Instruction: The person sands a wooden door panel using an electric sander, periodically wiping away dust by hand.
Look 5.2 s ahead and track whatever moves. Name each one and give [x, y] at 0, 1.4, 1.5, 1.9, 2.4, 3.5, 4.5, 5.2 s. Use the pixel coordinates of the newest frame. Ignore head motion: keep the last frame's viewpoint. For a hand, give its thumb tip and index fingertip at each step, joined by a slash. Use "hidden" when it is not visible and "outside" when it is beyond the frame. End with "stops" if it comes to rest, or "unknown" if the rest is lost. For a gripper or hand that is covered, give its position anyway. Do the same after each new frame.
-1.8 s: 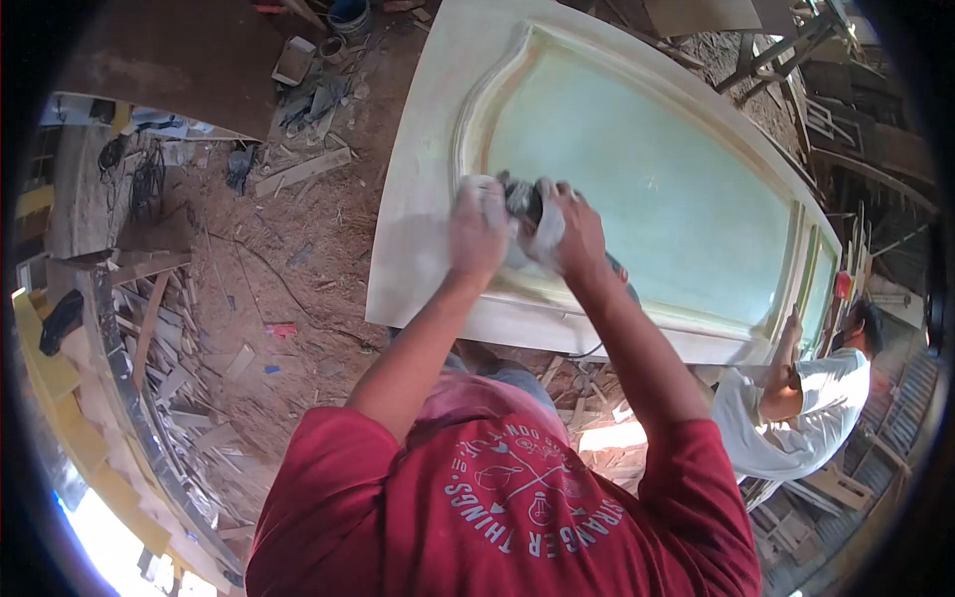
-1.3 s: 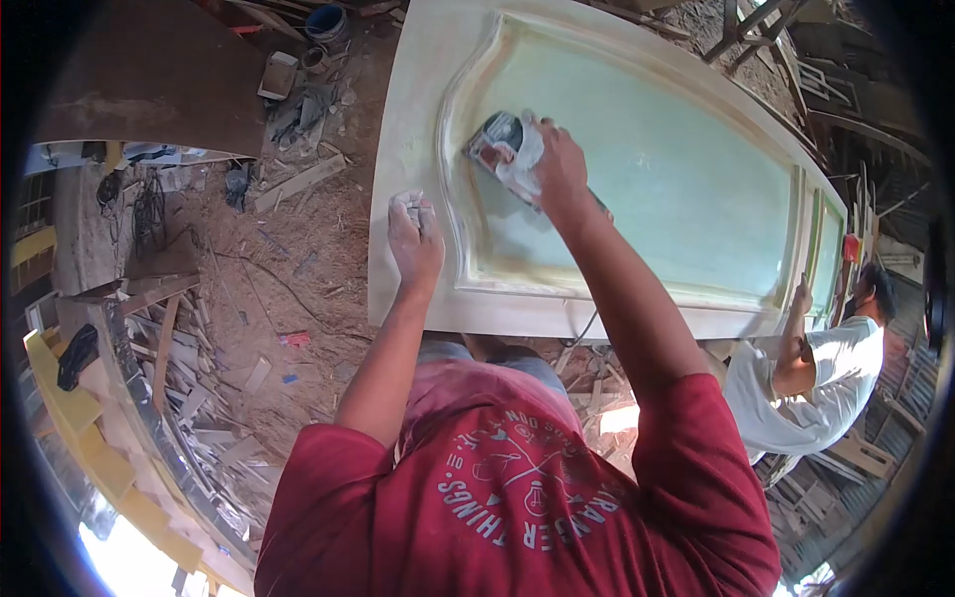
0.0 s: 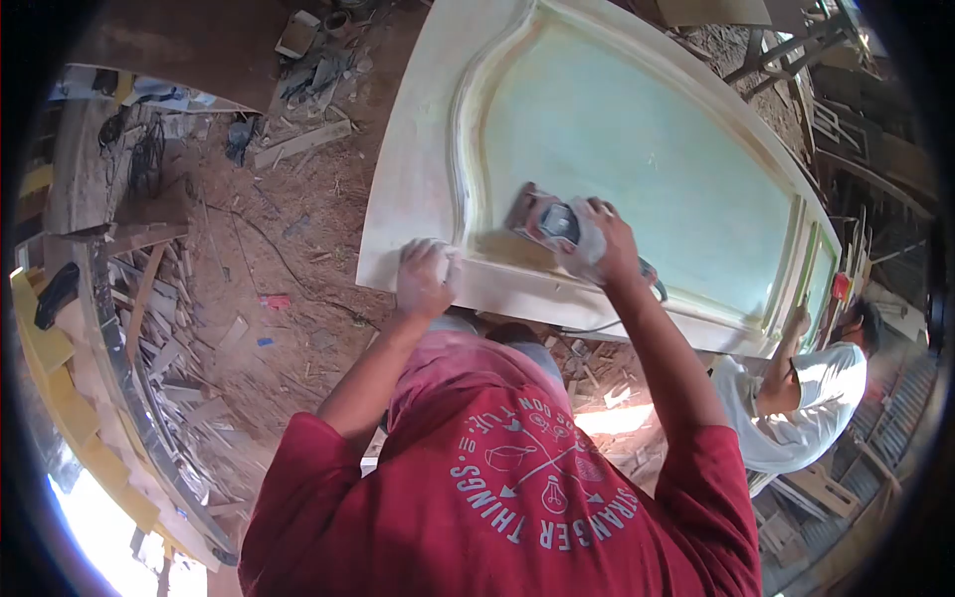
red and black electric sander: [558, 227] [499, 261] [497, 261] [489, 255] [490, 257] [565, 270] [548, 252] [647, 278]
left hand: [458, 259]/[454, 254] [498, 264]/[470, 248] [502, 264]/[471, 249] [502, 261]/[473, 244] [508, 262]/[479, 245] [580, 281]/[561, 262] [501, 251]/[496, 235] [649, 291]/[640, 275]
right hand: [566, 241]/[573, 207] [513, 262]/[513, 245] [517, 265]/[518, 247] [513, 265]/[513, 244] [516, 266]/[512, 247] [592, 288]/[588, 258] [519, 262]/[514, 230] [643, 302]/[647, 273]

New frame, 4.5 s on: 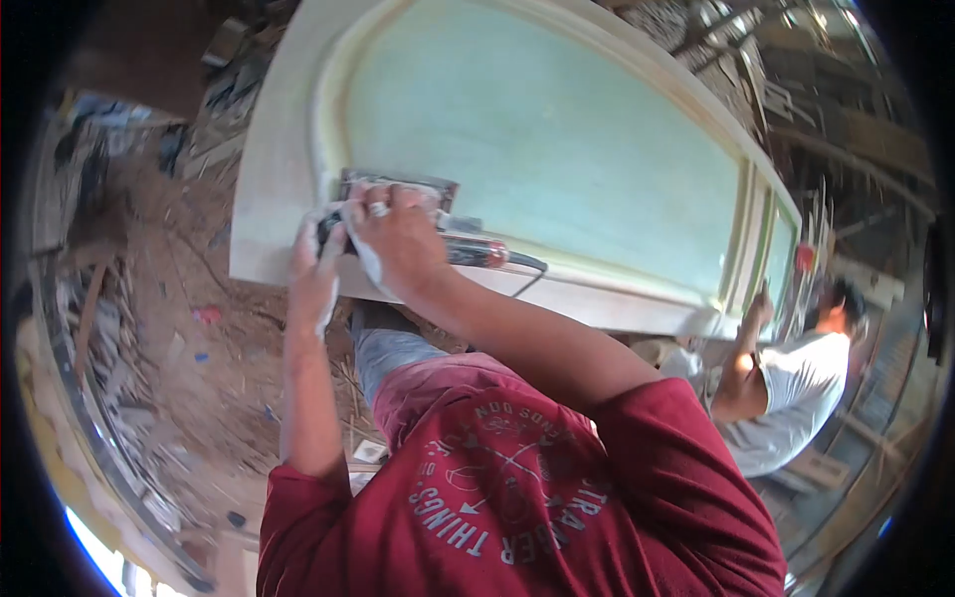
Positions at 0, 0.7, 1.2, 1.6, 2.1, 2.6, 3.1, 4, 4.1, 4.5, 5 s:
red and black electric sander: [403, 221] [547, 246] [507, 233] [434, 218] [489, 234] [594, 255] [605, 257] [389, 212] [378, 211] [452, 220] [605, 257]
left hand: [341, 224]/[341, 208] [548, 262]/[536, 244] [494, 253]/[486, 240] [389, 228]/[384, 213] [450, 244]/[446, 238] [586, 270]/[574, 265] [599, 274]/[580, 263] [337, 217]/[350, 223] [322, 216]/[337, 219] [401, 226]/[410, 236] [578, 261]/[574, 264]
right hand: [370, 237]/[359, 199] [547, 277]/[547, 241] [500, 270]/[497, 234] [414, 246]/[404, 207] [465, 261]/[459, 229] [577, 290]/[587, 248] [601, 287]/[602, 257] [363, 237]/[351, 197] [348, 239]/[339, 195] [412, 253]/[418, 212] [583, 277]/[590, 247]

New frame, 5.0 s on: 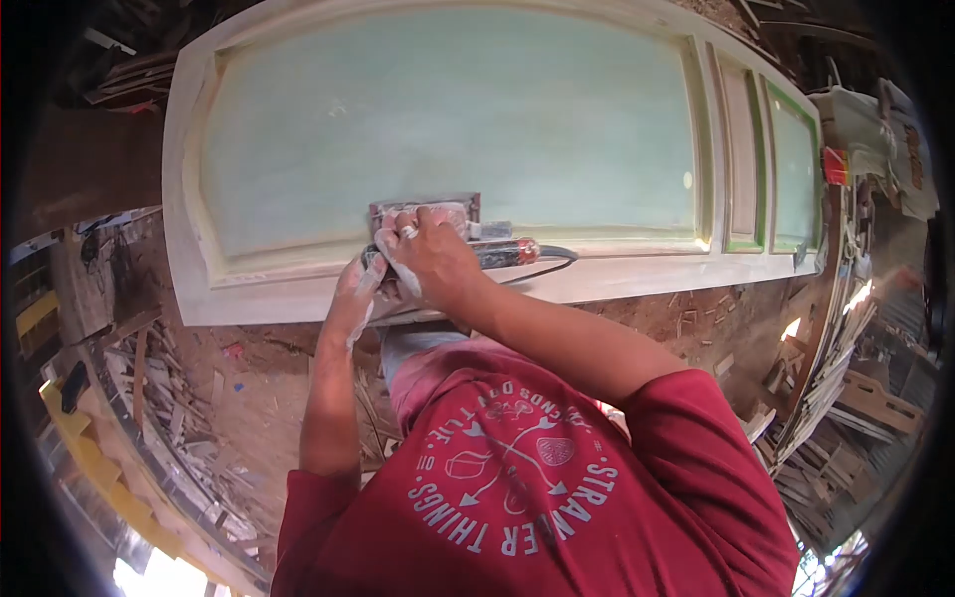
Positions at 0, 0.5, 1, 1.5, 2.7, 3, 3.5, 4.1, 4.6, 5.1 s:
red and black electric sander: [428, 239] [598, 230] [572, 228] [476, 232] [527, 232] [532, 233] [520, 234] [495, 235] [505, 236] [493, 236]
left hand: [379, 256]/[395, 257] [590, 240]/[588, 243] [560, 244]/[556, 244] [440, 253]/[449, 252] [531, 248]/[523, 246] [542, 251]/[529, 245] [530, 252]/[517, 247] [508, 255]/[499, 243] [519, 255]/[508, 247] [500, 254]/[494, 250]
right hand: [401, 270]/[393, 236] [595, 264]/[590, 220] [569, 259]/[564, 228] [466, 261]/[447, 225] [542, 266]/[529, 231] [548, 265]/[540, 231] [541, 265]/[531, 230] [514, 263]/[501, 233] [519, 261]/[510, 234] [508, 270]/[500, 234]

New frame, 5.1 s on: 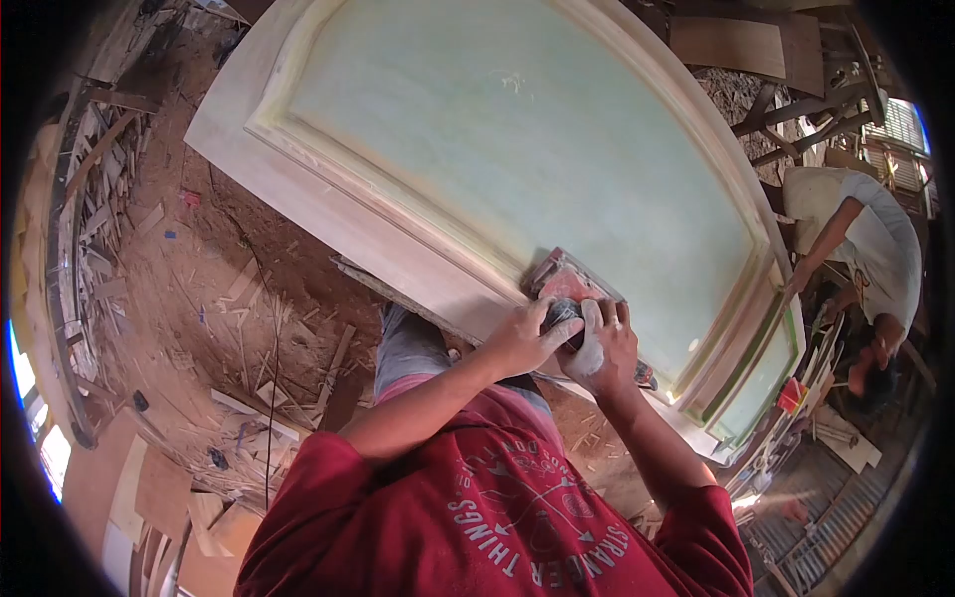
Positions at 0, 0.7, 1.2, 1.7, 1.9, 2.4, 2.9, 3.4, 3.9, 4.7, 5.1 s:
red and black electric sander: [571, 301] [569, 297] [574, 301] [479, 232] [457, 221] [590, 313] [661, 360] [588, 296] [666, 310] [679, 316] [580, 264]
left hand: [573, 323]/[559, 311] [570, 321]/[558, 310] [574, 324]/[563, 313] [424, 216]/[431, 208] [385, 197]/[402, 189] [566, 315]/[564, 314] [650, 373]/[633, 368] [494, 267]/[480, 220] [512, 274]/[500, 219] [492, 256]/[510, 161] [443, 223]/[453, 142]
right hand: [561, 337]/[578, 304] [558, 334]/[574, 301] [564, 338]/[579, 305] [452, 247]/[463, 204] [421, 229]/[429, 189] [564, 340]/[580, 303] [663, 383]/[674, 352] [571, 288]/[586, 258] [661, 314]/[681, 300] [680, 310]/[698, 311] [571, 251]/[592, 219]

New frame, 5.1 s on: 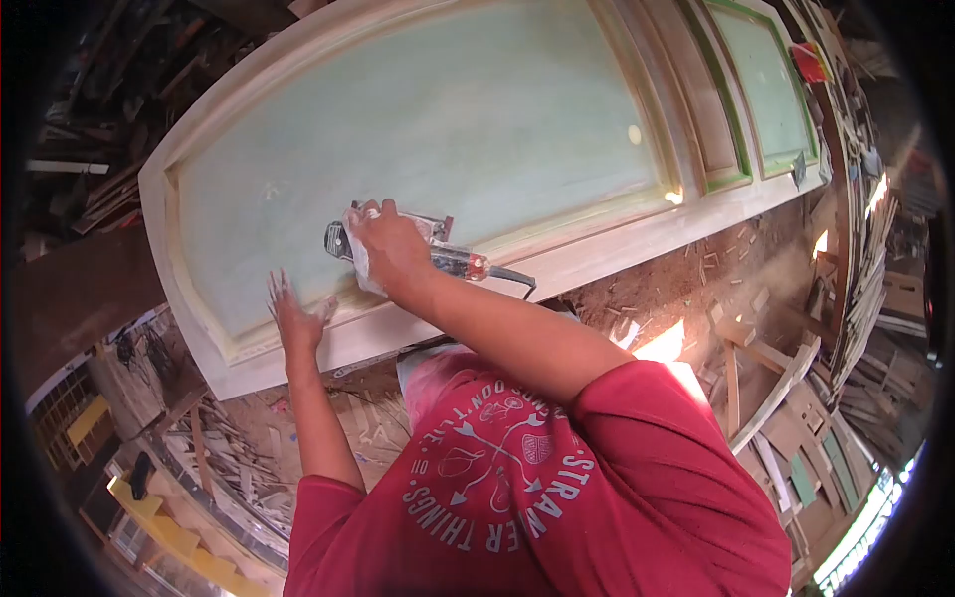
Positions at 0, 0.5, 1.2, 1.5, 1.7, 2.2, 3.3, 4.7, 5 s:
red and black electric sander: [391, 243] [554, 155] [518, 193] [565, 203] [618, 202] [632, 212] [624, 209] [504, 245] [517, 243]
left hand: [334, 302]/[281, 267] [395, 283]/[354, 245] [521, 203]/[492, 168] [569, 222]/[548, 188] [612, 226]/[590, 189] [621, 255]/[602, 202] [622, 259]/[603, 196] [510, 301]/[482, 232] [521, 299]/[496, 228]
right hand: [372, 247]/[357, 214] [545, 153]/[578, 132] [525, 171]/[554, 138] [590, 160]/[587, 166] [643, 167]/[639, 178] [647, 199]/[642, 198] [631, 200]/[628, 200] [518, 239]/[520, 242] [534, 237]/[536, 240]

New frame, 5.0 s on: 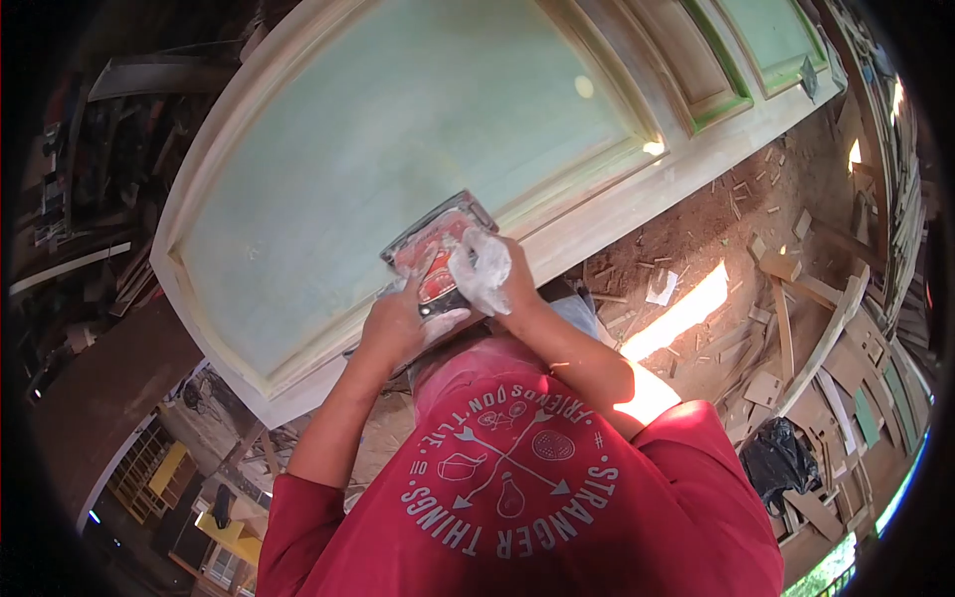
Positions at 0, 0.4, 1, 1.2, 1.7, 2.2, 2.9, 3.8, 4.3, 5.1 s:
red and black electric sander: [445, 260] [533, 199] [601, 161] [566, 181] [473, 236] [396, 286] [446, 252] [497, 214] [399, 286] [401, 280]
left hand: [463, 317]/[425, 246] [559, 256]/[516, 181] [635, 213]/[588, 147] [595, 236]/[549, 167] [500, 287]/[463, 213] [411, 336]/[386, 277] [464, 301]/[436, 231] [528, 266]/[485, 208] [417, 333]/[390, 270] [421, 333]/[394, 264]
right hand: [455, 252]/[464, 251] [559, 175]/[562, 184] [632, 140]/[627, 146] [595, 160]/[591, 167] [498, 214]/[503, 219] [405, 269]/[412, 268] [464, 221]/[470, 226] [525, 185]/[531, 192] [407, 264]/[416, 264] [413, 255]/[424, 253]

